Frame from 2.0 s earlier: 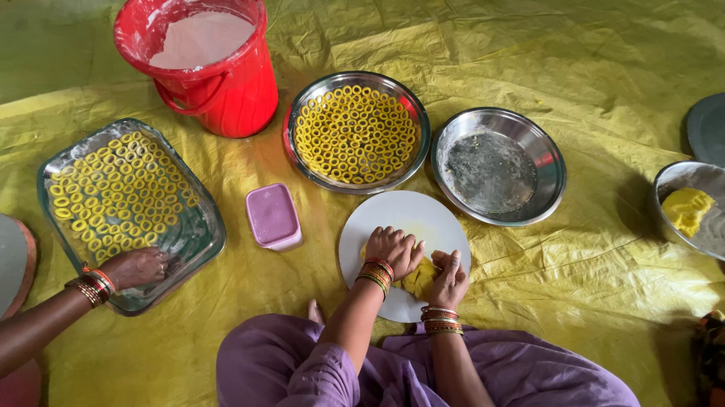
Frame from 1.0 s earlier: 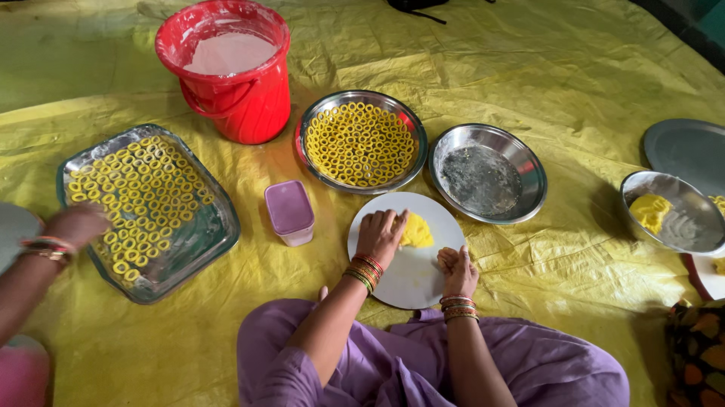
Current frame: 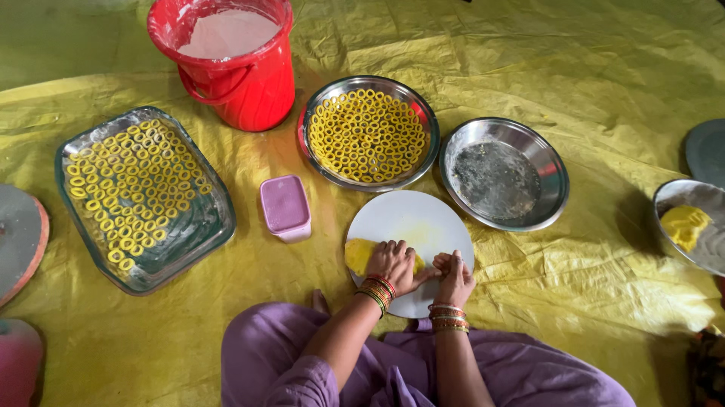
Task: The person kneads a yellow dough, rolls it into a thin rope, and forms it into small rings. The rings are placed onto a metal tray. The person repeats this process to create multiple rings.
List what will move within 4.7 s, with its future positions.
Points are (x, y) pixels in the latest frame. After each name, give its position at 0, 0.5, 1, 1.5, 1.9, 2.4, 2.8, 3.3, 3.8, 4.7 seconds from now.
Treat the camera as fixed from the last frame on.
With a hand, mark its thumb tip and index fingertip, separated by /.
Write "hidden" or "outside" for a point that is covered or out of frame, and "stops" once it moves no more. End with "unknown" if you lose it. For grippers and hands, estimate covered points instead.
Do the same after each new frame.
large lump of yellow dough: (365, 257) (365, 252) (394, 263) (398, 262) (396, 260) (392, 263) (395, 259) (394, 251) (390, 254) (383, 261)
left hand: (436, 274)/(406, 253) (436, 262)/(412, 241) (372, 294)/(389, 239) (377, 268)/(389, 245) (378, 262)/(391, 241) (375, 287)/(404, 235) (380, 262)/(392, 241) (384, 261)/(391, 235) (384, 264)/(390, 239) (367, 246)/(367, 219)
right hand: (458, 254)/(444, 257) (450, 254)/(439, 255) (391, 281)/(419, 244) (387, 282)/(415, 251) (391, 279)/(414, 257) (381, 282)/(401, 244) (396, 275)/(404, 249) (420, 265)/(428, 251) (423, 271)/(459, 240) (450, 279)/(454, 244)

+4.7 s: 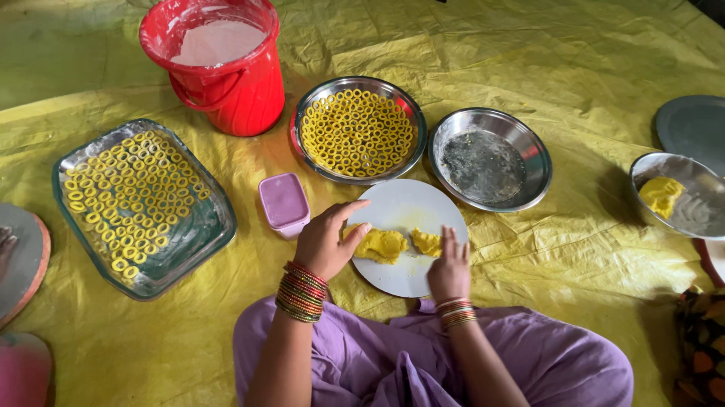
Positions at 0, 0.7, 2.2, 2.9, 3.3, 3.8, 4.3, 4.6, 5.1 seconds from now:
large lump of yellow dough: (381, 244) (378, 244) (457, 179) stops
smaller piece of yellow dough: (427, 242) (428, 242) (431, 249) (413, 206) (403, 254) (397, 259) (388, 250) (383, 238) (394, 229)
left hand: (366, 227)/(363, 202) (355, 221)/(351, 210) (362, 237)/(358, 231) (367, 251)/(359, 247) (364, 251)/(358, 250) (368, 254)/(361, 240) (354, 248)/(358, 246) (351, 240)/(354, 235) (355, 228)/(352, 219)
right hand: (445, 261)/(446, 227) (431, 245)/(440, 239) (437, 237)/(450, 195) (404, 174)/(439, 156) (371, 282)/(400, 245) (394, 270)/(408, 247) (385, 261)/(391, 235) (375, 247)/(386, 224) (382, 277)/(396, 250)

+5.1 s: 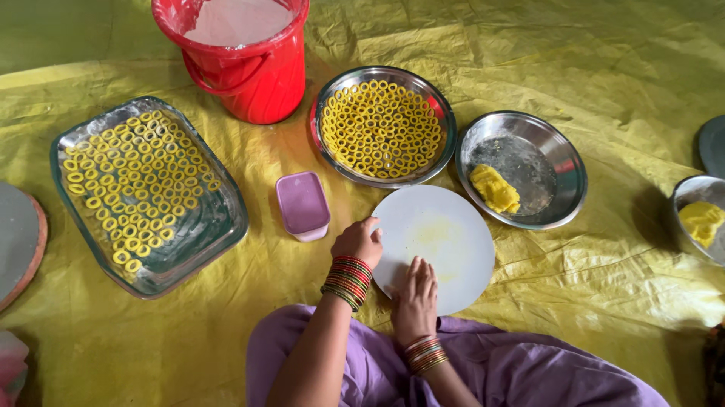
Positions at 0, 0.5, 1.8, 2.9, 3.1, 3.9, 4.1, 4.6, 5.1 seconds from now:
smaller piece of yellow dough: (416, 234) (427, 225) hidden (438, 213) (418, 249) (422, 244) (421, 253) (420, 257) (418, 261)
left hand: (378, 231)/(374, 221) (382, 229)/(376, 219) (387, 229)/(382, 217) (384, 218)/(382, 204) (382, 220)/(380, 206) (387, 220)/(386, 206) (387, 221)/(387, 208) (390, 221)/(387, 209) (386, 233)/(380, 230)
right hand: (401, 285)/(419, 258) (420, 181)/(459, 165) (416, 197)/(458, 176) (439, 181)/(479, 167) (384, 268)/(429, 237) (395, 256)/(440, 231) (387, 272)/(428, 241) (416, 217)/(460, 198) (440, 258)/(456, 238)

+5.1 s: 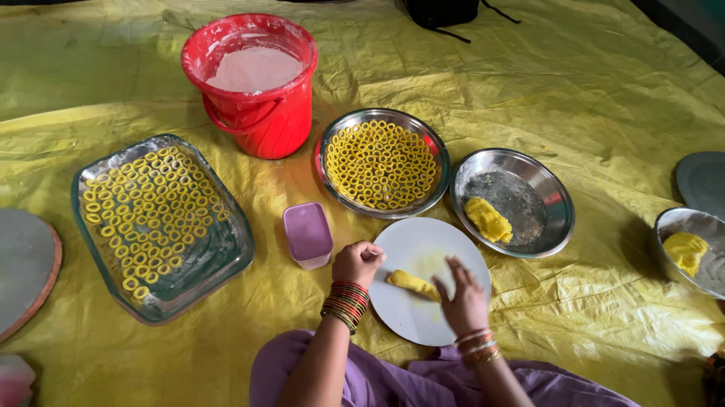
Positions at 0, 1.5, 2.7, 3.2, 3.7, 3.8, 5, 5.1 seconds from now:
round steel plate of dough rings: (383, 164) (393, 171) (473, 352) (478, 347) (481, 343) stops
left hand: (383, 257)/(378, 254) (374, 205)/(369, 214) (368, 336)/(375, 306) (370, 340)/(374, 309) stops
right hand: (435, 281)/(449, 261) (484, 257)/(482, 248) (463, 345)/(457, 327) (467, 336)/(469, 326) (461, 366)/(451, 349) (456, 370)/(446, 351) (442, 368)/(444, 355) (445, 366)/(447, 354)

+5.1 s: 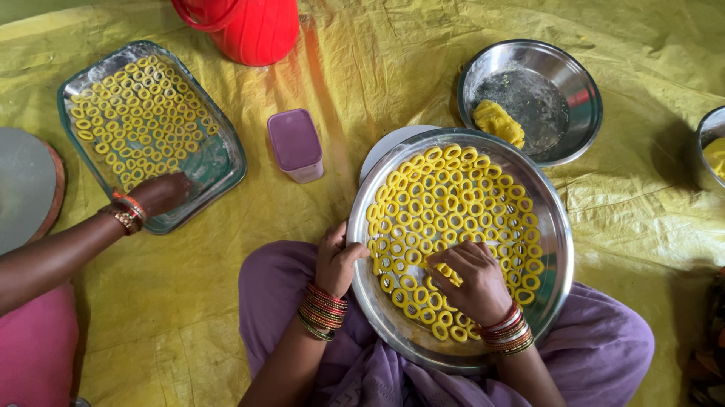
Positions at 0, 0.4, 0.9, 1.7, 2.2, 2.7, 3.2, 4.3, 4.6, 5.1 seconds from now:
smaller piece of yellow dough: (415, 196) (415, 196) (415, 196) (415, 196) (415, 196) (415, 196) (405, 194) (443, 157) (428, 204) (451, 156)
round steel plate of dough rings: (460, 250) (459, 250) (457, 251) (430, 173) (412, 62) (398, 56) (387, 53) stops
left hand: (363, 250)/(366, 224) (363, 249)/(365, 224) (363, 250)/(367, 227) (328, 173)/(333, 171) (341, 117)/(333, 104) (366, 126)/(364, 118) (379, 150)/(373, 149) (366, 134)/(364, 123) (364, 130)/(362, 118) (368, 132)/(367, 122)
right hand: (430, 275)/(432, 263) (420, 281)/(424, 267) (438, 265)/(444, 251) (522, 216)/(503, 205) (465, 95)/(462, 98) (438, 98)/(442, 100) (411, 205)/(416, 180) (416, 110)/(462, 89) (389, 228)/(416, 188) (427, 109)/(473, 93)

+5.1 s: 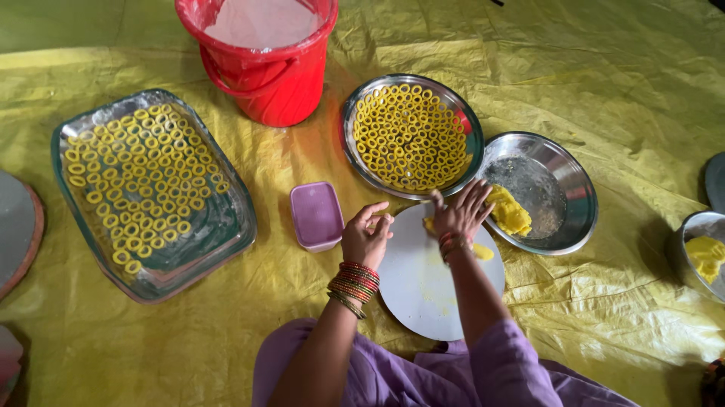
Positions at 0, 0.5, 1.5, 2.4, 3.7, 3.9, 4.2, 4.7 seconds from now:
smaller piece of yellow dough: (460, 240) (442, 285) (448, 257) (423, 261) (430, 237) (432, 232) (430, 281) (425, 243)
left hand: (389, 215)/(385, 203) (388, 213)/(385, 201) (388, 213)/(387, 203) (385, 250)/(369, 224) (370, 257)/(370, 226) (371, 260)/(368, 228) (369, 248)/(362, 226) (373, 260)/(365, 228)
right hand: (436, 190)/(477, 179) (386, 296)/(417, 258) (405, 227)/(426, 200) (434, 285)/(445, 264) (433, 220)/(465, 195) (437, 210)/(471, 189) (419, 319)/(453, 276) (432, 242)/(464, 216)

